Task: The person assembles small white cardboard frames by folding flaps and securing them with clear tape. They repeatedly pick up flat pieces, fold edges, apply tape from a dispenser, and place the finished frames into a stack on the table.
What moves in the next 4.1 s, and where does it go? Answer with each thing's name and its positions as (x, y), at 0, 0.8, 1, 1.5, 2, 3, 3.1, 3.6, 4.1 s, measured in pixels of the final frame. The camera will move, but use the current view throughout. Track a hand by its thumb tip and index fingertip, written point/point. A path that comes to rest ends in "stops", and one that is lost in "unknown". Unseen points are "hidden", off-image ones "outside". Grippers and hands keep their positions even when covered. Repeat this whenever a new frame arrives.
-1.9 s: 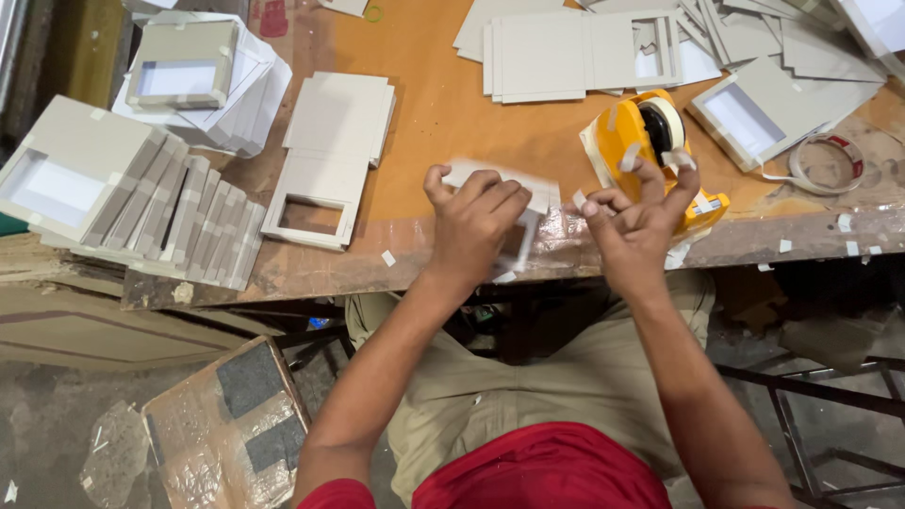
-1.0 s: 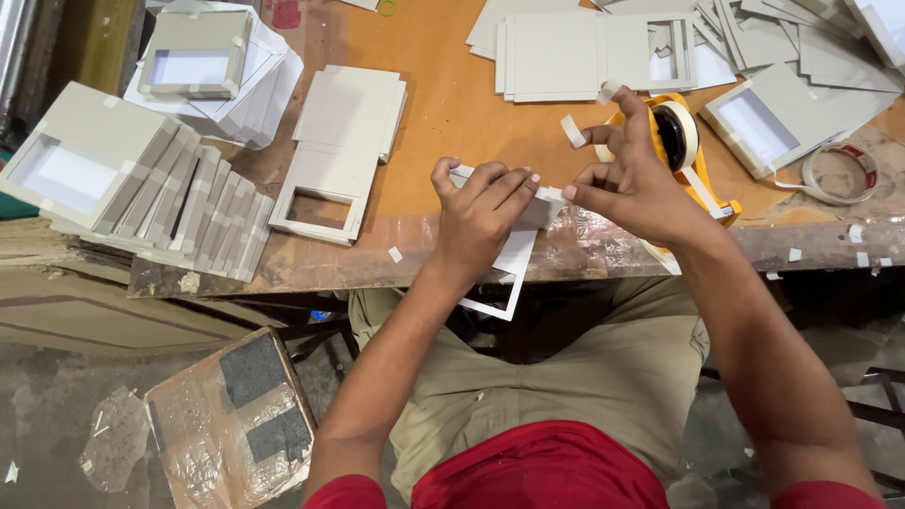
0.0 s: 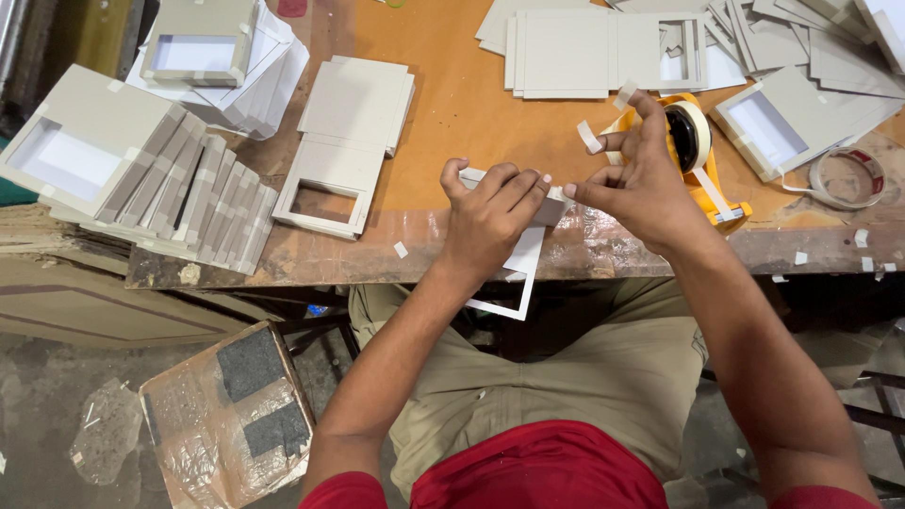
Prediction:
white cardboard box frame with window lid: (515, 243) (524, 247) (528, 273) (521, 272) (521, 274) (511, 276) (513, 277) (528, 281) (528, 283)
small piece of tape: (557, 192) (534, 147) (517, 173) (526, 169) (523, 170) (519, 172) (519, 172) (517, 173) (513, 184)
small piece of tape: (588, 137) (584, 120) (559, 145) (562, 149) (559, 151) (554, 158) (552, 156) (550, 156) (543, 159)
small piece of tape: (624, 96) (628, 100) (590, 124) (587, 133) (583, 134) (572, 141) (572, 140) (565, 141) (556, 144)
left hand: (535, 197)/(543, 179) (513, 152)/(511, 162) (506, 175)/(501, 183) (525, 167)/(523, 165) (523, 162)/(509, 162) (509, 181)/(505, 173) (502, 180)/(501, 173) (508, 176)/(503, 179) (503, 184)/(510, 177)
right hand: (572, 188)/(627, 91) (559, 173)/(632, 101) (537, 184)/(597, 120) (538, 184)/(591, 131) (536, 188)/(585, 130) (531, 193)/(574, 136) (531, 193)/(573, 137) (529, 193)/(567, 138) (527, 194)/(558, 137)

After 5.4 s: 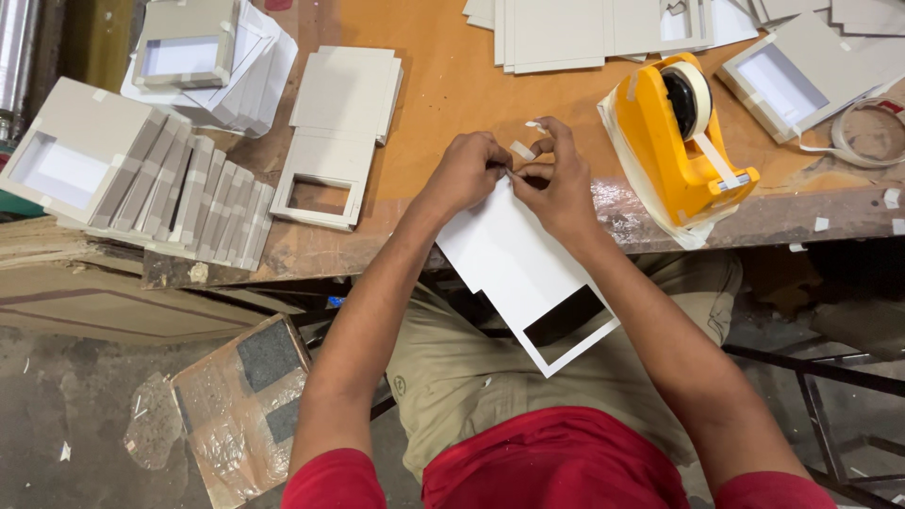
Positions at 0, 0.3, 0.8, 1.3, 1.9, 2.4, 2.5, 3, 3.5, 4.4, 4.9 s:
white cardboard box frame with window lid: (520, 271) (521, 269) (473, 256) (436, 239) (448, 214) (450, 212) (450, 212) (452, 208) (468, 242) (479, 273) (481, 274)
small piece of tape: (522, 150) (525, 146) (562, 153) (610, 183) (543, 220) (544, 217) (543, 217) (539, 215) (518, 145) (510, 183) (510, 184)
small piece of tape: (534, 126) (534, 122) (574, 140) (657, 143) (577, 149) (574, 146) (575, 145) (567, 156) (612, 96) (549, 130) (549, 127)
left hand: (500, 174)/(509, 166) (497, 182)/(504, 146) (453, 200)/(433, 189) (464, 199)/(475, 191) (516, 235)/(510, 238) (519, 234)/(513, 237) (518, 233)/(513, 237) (522, 229)/(517, 234) (481, 170)/(476, 165) (499, 192)/(503, 185) (498, 195)/(504, 184)
right hand: (513, 180)/(538, 120) (512, 181)/(541, 118) (528, 187)/(582, 135) (619, 197)/(655, 145) (562, 219)/(579, 147) (561, 217)/(578, 149) (562, 217)/(578, 149) (549, 215)/(573, 157) (544, 184)/(616, 102) (517, 193)/(554, 125) (521, 190)/(555, 123)

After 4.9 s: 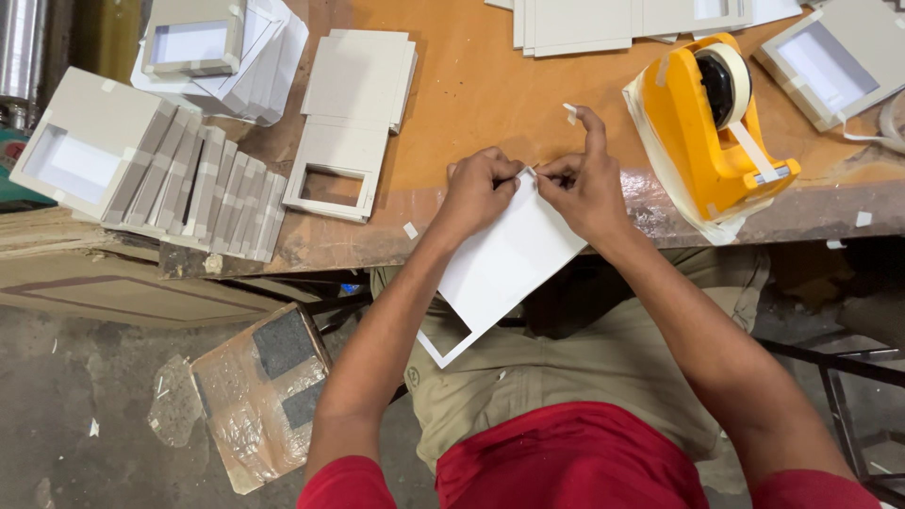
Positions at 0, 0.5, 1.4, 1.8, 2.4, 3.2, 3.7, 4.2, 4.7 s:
white cardboard box frame with window lid: (498, 263) (493, 264) (484, 252) (489, 204) (520, 192) (513, 238) (520, 281) (523, 285) (526, 289)
small piece of tape: (571, 112) (573, 108) (594, 105) (630, 139) (664, 150) (617, 149) (598, 244) (584, 263) (585, 269)
left hand: (516, 182)/(523, 171) (523, 178)/(526, 171) (479, 202)/(480, 171) (465, 203)/(448, 168) (486, 237)/(430, 217) (480, 192)/(477, 182) (495, 252)/(492, 242) (510, 265)/(498, 274) (512, 273)/(498, 286)
right hand: (540, 178)/(578, 108) (537, 180)/(585, 102) (540, 177)/(604, 104) (572, 198)/(650, 136) (604, 210)/(666, 145) (616, 168)/(615, 147) (616, 241)/(609, 245) (596, 266)/(600, 264) (599, 273)/(604, 270)

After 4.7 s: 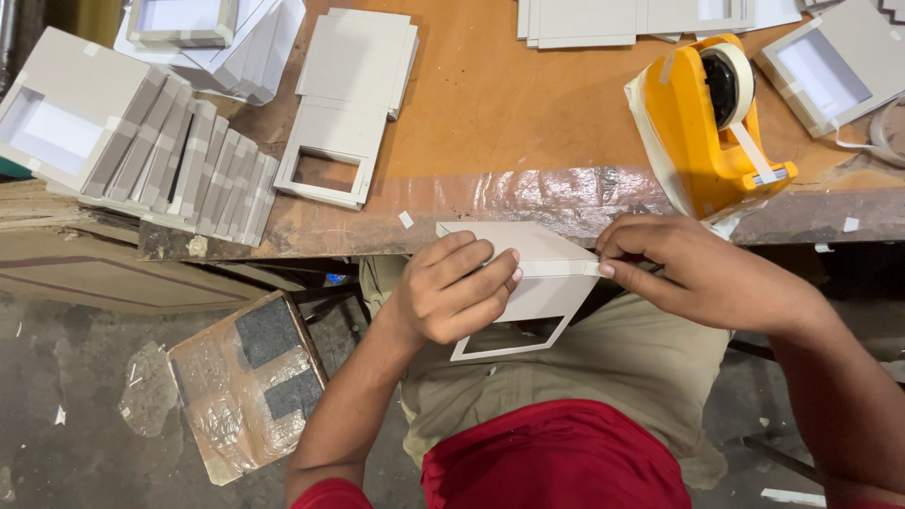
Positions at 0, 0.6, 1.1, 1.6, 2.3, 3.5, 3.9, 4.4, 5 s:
white cardboard box frame with window lid: (526, 286) (524, 287) (526, 287) (528, 286) (540, 315) (507, 213) (508, 217) (510, 219) (517, 221)
small piece of tape: (587, 267) (587, 269) (588, 268) (590, 270) (617, 259) hidden hidden hidden hidden
left hand: (513, 269)/(498, 282) (515, 270)/(496, 286) (515, 266)/(491, 286) (518, 274)/(496, 291) (497, 284)/(487, 278) (475, 206)/(467, 188) (479, 208)/(474, 197) stops
right hand: (602, 272)/(607, 269) (604, 273)/(601, 269) (607, 273)/(600, 267) (605, 274)/(605, 272) (627, 225)/(607, 224) (545, 191)/(545, 182) (538, 190)/(525, 141) (542, 191)/(535, 175) (745, 159)/(755, 147)

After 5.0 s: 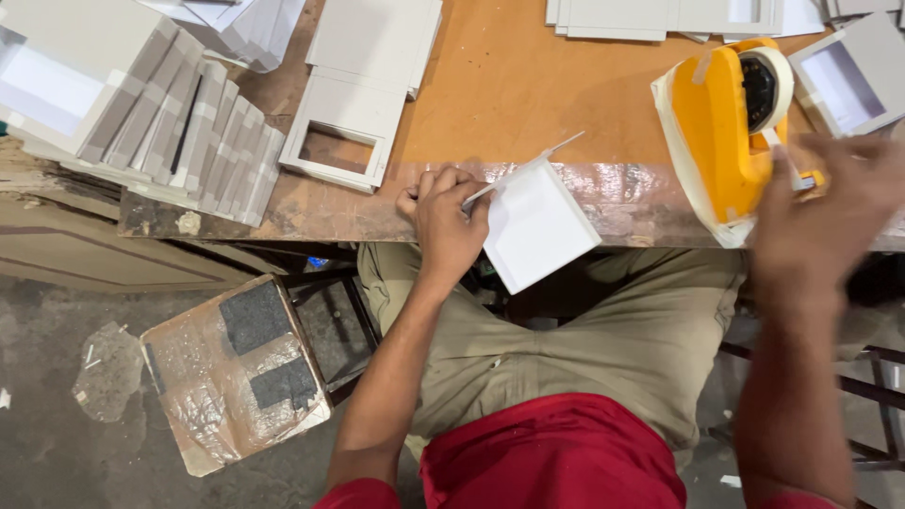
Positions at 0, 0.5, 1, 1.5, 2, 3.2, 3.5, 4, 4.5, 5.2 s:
white cardboard box frame with window lid: (532, 215) (529, 211) (519, 211) (521, 214) (516, 215) (515, 214) (514, 221) (512, 218) (515, 223) (514, 227)
small piece of tape: hidden (806, 145) (797, 183) (800, 194) (797, 198) (787, 201) (778, 207) (771, 209) (764, 206) (759, 195)
right hand: (772, 169)/(783, 157) (820, 155)/(829, 154) (808, 196)/(841, 194) (811, 204)/(841, 209) (811, 206)/(834, 213) (796, 211)/(824, 216) (788, 217)/(815, 221) (776, 217)/(806, 220) (768, 214)/(794, 215) (761, 206)/(790, 206)

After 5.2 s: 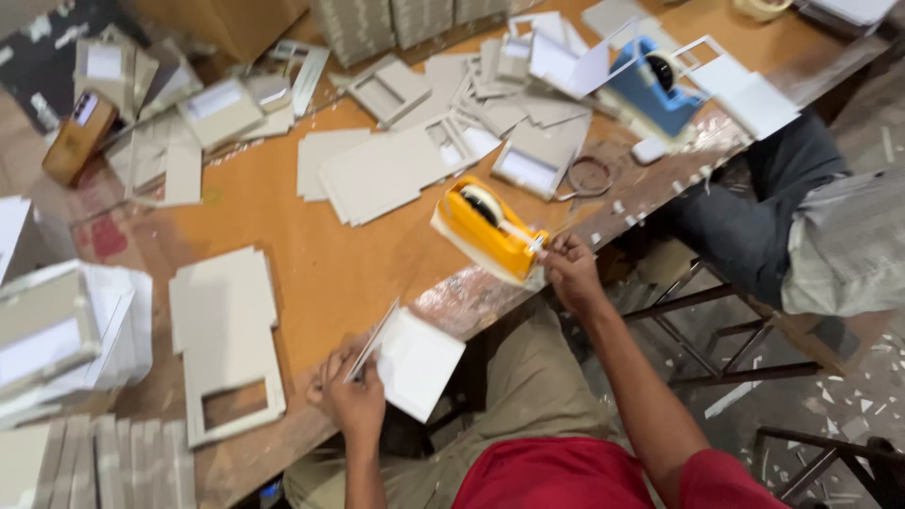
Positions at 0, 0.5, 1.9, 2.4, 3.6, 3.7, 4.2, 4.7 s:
white cardboard box frame with window lid: (404, 359) (402, 361) (385, 328) (387, 339) (409, 320) (412, 319) (412, 320) (382, 320)
small piece of tape: (539, 250) (535, 259) hidden hidden hidden hidden hidden (454, 369)
left hand: (372, 359)/(364, 353) (370, 362)/(362, 354) (411, 366)/(345, 364) (359, 368)/(327, 343) (373, 332)/(374, 340) (376, 332)/(376, 339) (375, 332)/(376, 340) (351, 339)/(348, 351)
right hand: (544, 256)/(558, 248) (541, 262)/(553, 258) (467, 375)/(462, 339) (430, 375)/(425, 368) (448, 373)/(446, 375) (449, 373)/(445, 377) (451, 377)/(444, 374) (462, 361)/(454, 322)

